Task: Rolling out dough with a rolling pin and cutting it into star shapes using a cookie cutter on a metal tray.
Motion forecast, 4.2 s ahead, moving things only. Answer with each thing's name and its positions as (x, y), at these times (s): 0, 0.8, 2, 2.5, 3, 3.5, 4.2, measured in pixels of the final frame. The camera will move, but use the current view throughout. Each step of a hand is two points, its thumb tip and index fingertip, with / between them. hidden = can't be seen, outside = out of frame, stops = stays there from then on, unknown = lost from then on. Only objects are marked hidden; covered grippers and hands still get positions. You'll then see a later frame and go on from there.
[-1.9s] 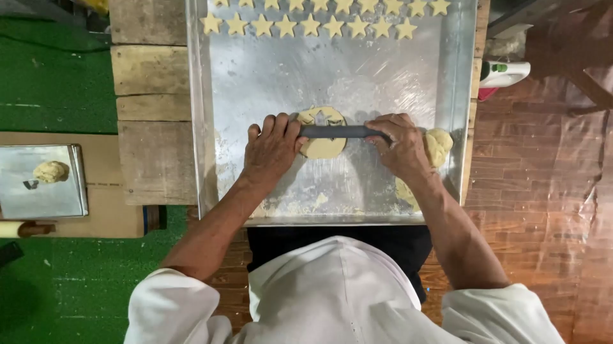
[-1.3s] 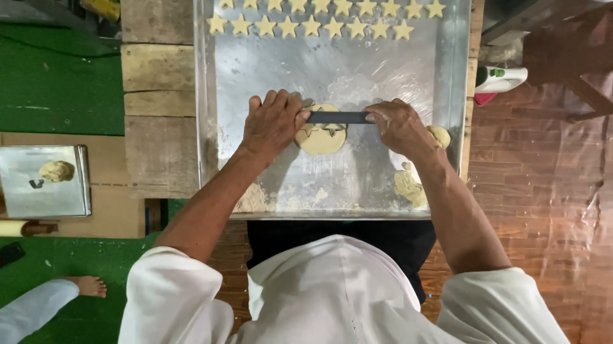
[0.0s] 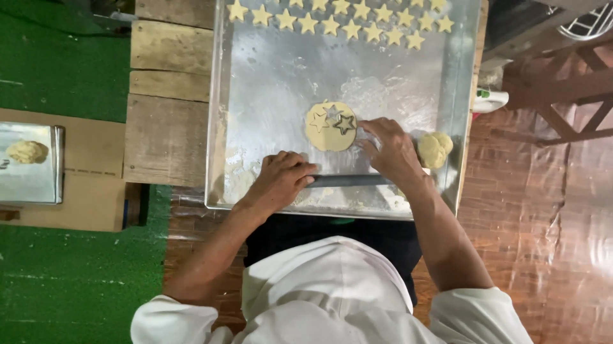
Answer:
metal star cookie cutter: (345, 124) (343, 125) (340, 139) (336, 138) stops
left hand: (313, 178)/(315, 169) (310, 170)/(315, 162) (318, 157)/(319, 148) (324, 147)/(322, 144) stops
right hand: (364, 142)/(357, 125) (347, 135)/(344, 119) (344, 151)/(352, 130) (338, 149)/(350, 132) (334, 146)/(347, 132) (342, 142)/(342, 140) (344, 144)/(346, 140)

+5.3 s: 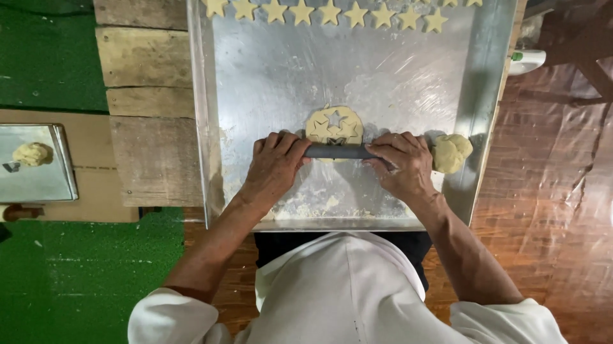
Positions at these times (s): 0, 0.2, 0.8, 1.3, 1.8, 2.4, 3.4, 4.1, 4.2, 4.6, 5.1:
dark gray rolling pin: (338, 151) (339, 148) (341, 148) (339, 157) (341, 168) (328, 225) stops
left hand: (309, 157)/(308, 143) (311, 154)/(307, 141) (311, 151)/(305, 136) (311, 162)/(305, 142) (307, 174)/(309, 148) (317, 171)/(314, 166) (312, 162)/(311, 160) (313, 161)/(313, 160) (311, 159)/(313, 156) stops
right hand: (366, 155)/(368, 149) (368, 150)/(368, 143) (366, 153)/(368, 144) (368, 156)/(368, 148) (366, 160)/(368, 151) (351, 177)/(351, 169) (356, 167)/(356, 167) (361, 156)/(364, 149) (362, 156)/(365, 147) (376, 150)/(366, 143) (366, 147)/(365, 139)

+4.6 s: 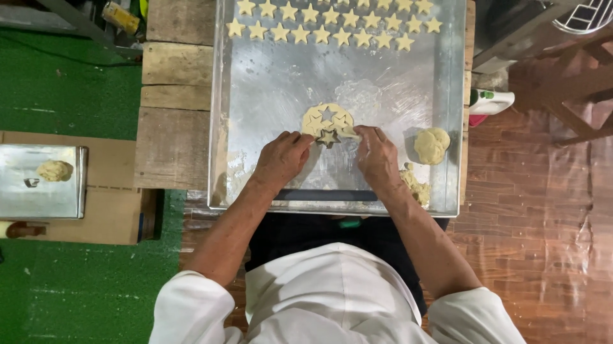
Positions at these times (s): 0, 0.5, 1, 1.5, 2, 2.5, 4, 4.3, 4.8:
rolled dough sheet with cutouts: (328, 123) (327, 123) (327, 121) (333, 105) (337, 94) (326, 96) (299, 122) stops
left hand: (307, 147)/(309, 144) (308, 149)/(310, 144) (309, 150)/(311, 143) (322, 115)/(326, 104) (341, 114)/(345, 79) (328, 87)/(339, 76) (306, 147)/(307, 132) stops
right hand: (364, 138)/(355, 132) (356, 138)/(355, 130) (365, 129)/(363, 124) (347, 96)/(341, 89) (356, 81)/(350, 76) (361, 98)/(356, 94) (344, 117)/(343, 109) (337, 138)/(337, 135) (341, 132)/(340, 135)

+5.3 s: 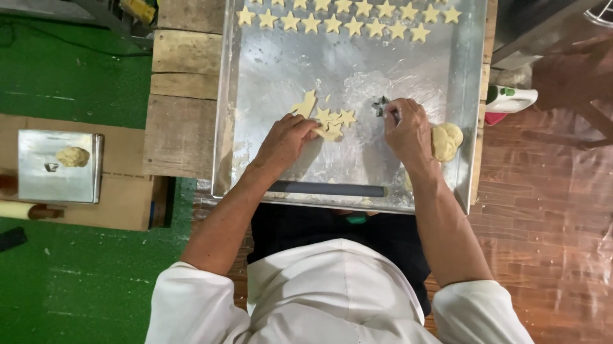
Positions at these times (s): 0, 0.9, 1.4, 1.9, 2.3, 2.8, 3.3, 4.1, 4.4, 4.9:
rolled dough sheet with cutouts: (309, 113) (317, 91) (337, 117) (377, 155) (365, 167) stops
dough star: (347, 118) (347, 118) (347, 118) (347, 118) (347, 118) (345, 116) (344, 119) (439, 55) stops
left hand: (315, 133)/(318, 128) (324, 87)/(326, 85) (332, 106)/(342, 93) (368, 163)/(377, 151) (309, 144)/(314, 133) (286, 100)/(290, 93) (289, 69)/(292, 64) (292, 73)/(292, 68) stops
right hand: (389, 117)/(389, 112) (392, 114)/(391, 111) (361, 131)/(360, 116) (405, 161)/(388, 132) (370, 128)/(361, 115) (353, 119)/(350, 111) (348, 122)/(347, 117) (443, 69)/(449, 54) (439, 68)/(444, 53) (438, 63)/(441, 54)

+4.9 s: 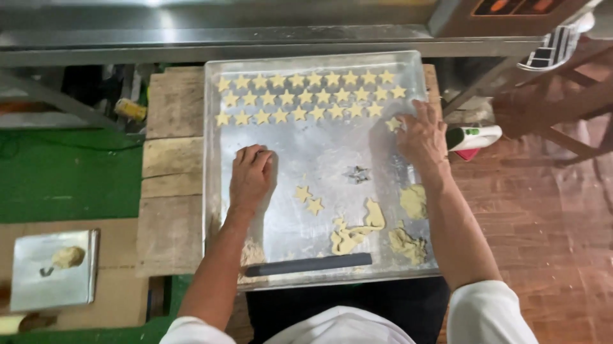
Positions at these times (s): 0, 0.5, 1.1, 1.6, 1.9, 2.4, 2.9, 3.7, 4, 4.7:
dough star: (394, 124) (395, 110) stops
dough star: (303, 194) (303, 194) (303, 194) (303, 194) (303, 194) (303, 194) (303, 194) (305, 194) (308, 197) (399, 132)
right hand: (398, 132)/(399, 123) (397, 116)/(398, 107) (397, 115)/(398, 106) (396, 115)/(398, 103) (398, 115)/(401, 102) (397, 125)/(398, 115) (312, 204)/(306, 186) (310, 203)/(307, 191) (308, 200)/(306, 193) (402, 143)/(408, 125)

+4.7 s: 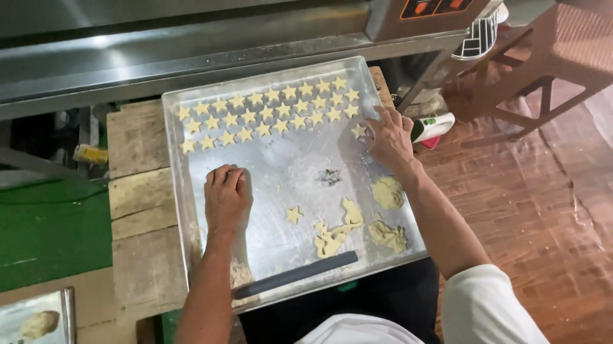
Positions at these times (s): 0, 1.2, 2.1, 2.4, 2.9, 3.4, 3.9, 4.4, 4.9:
right hand: (364, 140)/(366, 123) (369, 131)/(367, 122) (372, 127)/(370, 118) (372, 127)/(369, 117) (372, 125)/(368, 117) (371, 129)/(369, 120) (375, 128)/(370, 121) (375, 130)/(371, 118) (344, 159)/(339, 157)

